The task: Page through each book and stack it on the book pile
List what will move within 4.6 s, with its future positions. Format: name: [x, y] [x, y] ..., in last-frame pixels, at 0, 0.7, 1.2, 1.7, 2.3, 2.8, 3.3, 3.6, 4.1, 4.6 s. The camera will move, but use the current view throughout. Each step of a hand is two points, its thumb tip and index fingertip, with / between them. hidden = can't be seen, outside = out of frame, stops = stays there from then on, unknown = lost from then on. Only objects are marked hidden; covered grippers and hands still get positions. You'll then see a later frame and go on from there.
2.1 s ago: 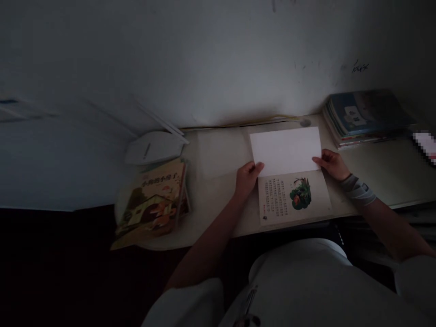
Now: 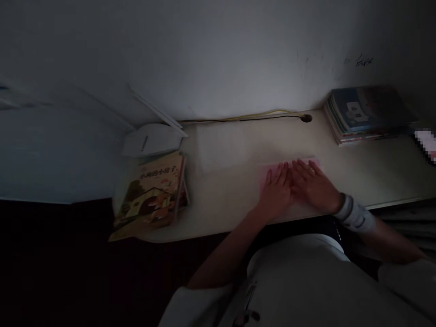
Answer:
pink picture book with clear jacket: [293, 182] [291, 180] [297, 180] [298, 175] [306, 178] [311, 180] [315, 180] [316, 178] [304, 178] [306, 178]
left hand: [289, 187]/[289, 169] [266, 174]/[257, 159] [266, 168]/[253, 149] [289, 193]/[288, 189] [236, 168]/[237, 164] [238, 177]/[226, 161] [294, 194]/[290, 176] [305, 195]/[296, 175] [261, 172]/[273, 158] [280, 186]/[268, 169]
right hand: [297, 183]/[291, 167] [301, 181]/[304, 162] [291, 206]/[287, 192] [303, 171]/[301, 171] unknown

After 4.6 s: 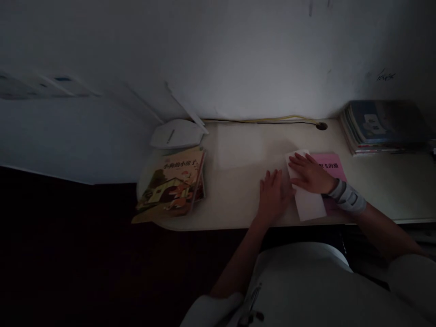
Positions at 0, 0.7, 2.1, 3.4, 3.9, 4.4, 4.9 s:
pink picture book with clear jacket: [319, 184] [317, 183] [315, 179] [312, 181] [307, 181] [306, 181] [302, 182]
left hand: [292, 190]/[281, 171] [288, 192]/[277, 176] [282, 197]/[281, 193] [282, 196]/[283, 198] [283, 194]/[285, 192] [307, 213]/[312, 204] [282, 213]/[289, 202]
right hand: [290, 181]/[285, 165] [282, 183]/[278, 171] [294, 209]/[290, 195] [293, 178]/[289, 161] [286, 173]/[283, 160] [292, 155]/[290, 146] [290, 157]/[292, 153]

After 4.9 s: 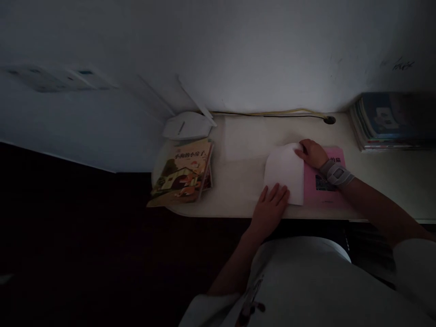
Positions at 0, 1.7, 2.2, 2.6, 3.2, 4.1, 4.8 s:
pink picture book with clear jacket: [307, 175] [327, 174] [325, 176] [317, 176] [316, 177] [313, 178] [312, 178]
left hand: [286, 205]/[292, 194] [340, 171]/[339, 150] [331, 162]/[329, 149] [293, 165]/[285, 165] [291, 154]/[292, 154] [311, 173]/[311, 160] [285, 162]/[273, 152]
right hand: [296, 150]/[298, 147] [337, 180]/[333, 171] [326, 201]/[320, 186] [346, 171]/[350, 158] [345, 160]/[347, 148] [324, 162]/[319, 151] [328, 169]/[336, 155]

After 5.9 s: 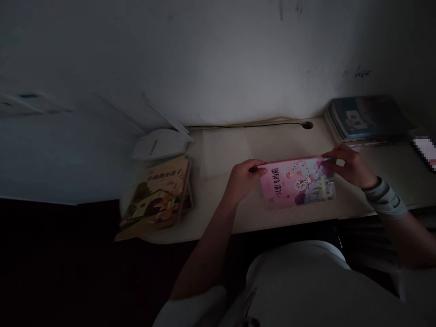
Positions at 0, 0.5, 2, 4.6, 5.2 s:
pink picture book with clear jacket: [297, 182] [298, 180] [297, 188] hidden [368, 108]
clear plastic book cover: hidden hidden hidden [226, 141] [227, 154]
left hand: [265, 171]/[267, 165] [268, 162]/[263, 172] [291, 163]/[285, 173] [308, 141]/[304, 128] [248, 170]/[250, 169]
right hand: [324, 163]/[321, 158] [316, 153]/[324, 166] [312, 165]/[316, 151] unknown

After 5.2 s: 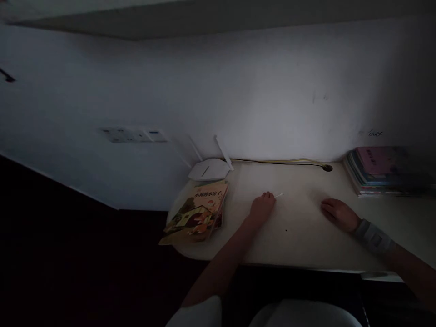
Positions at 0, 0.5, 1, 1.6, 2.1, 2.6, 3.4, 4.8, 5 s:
clear plastic book cover: [260, 184] [289, 199] [287, 212] [293, 210] [298, 218] [296, 219] [293, 221] stops
left hand: [273, 200]/[275, 200] [289, 207]/[294, 211] [253, 226]/[255, 212] [308, 230]/[301, 212] [309, 231]/[305, 212] [297, 225]/[296, 211] [298, 230]/[296, 211] unknown
right hand: [324, 211]/[319, 209] [322, 209]/[319, 194] [312, 238]/[305, 218] [318, 226]/[315, 207] [339, 218]/[335, 204] [305, 262]/[298, 235] [297, 242]/[296, 218] [324, 235]/[324, 216] [323, 236]/[323, 219]

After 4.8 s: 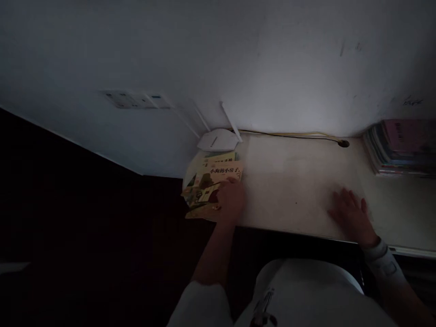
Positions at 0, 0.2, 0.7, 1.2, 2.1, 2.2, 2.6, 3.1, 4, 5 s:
orange picture book with house cover: hidden [211, 188] [324, 170] [330, 175] [333, 174] [330, 175] [327, 175] [318, 180] [313, 179] [308, 185]
right hand: [332, 210]/[333, 192] [330, 210]/[332, 194] [327, 187]/[324, 168] [325, 183]/[320, 162] [330, 177]/[323, 161] [329, 178]/[320, 165] [322, 174]/[317, 161] [344, 183]/[337, 182] [348, 198]/[346, 186] [348, 198]/[346, 185]

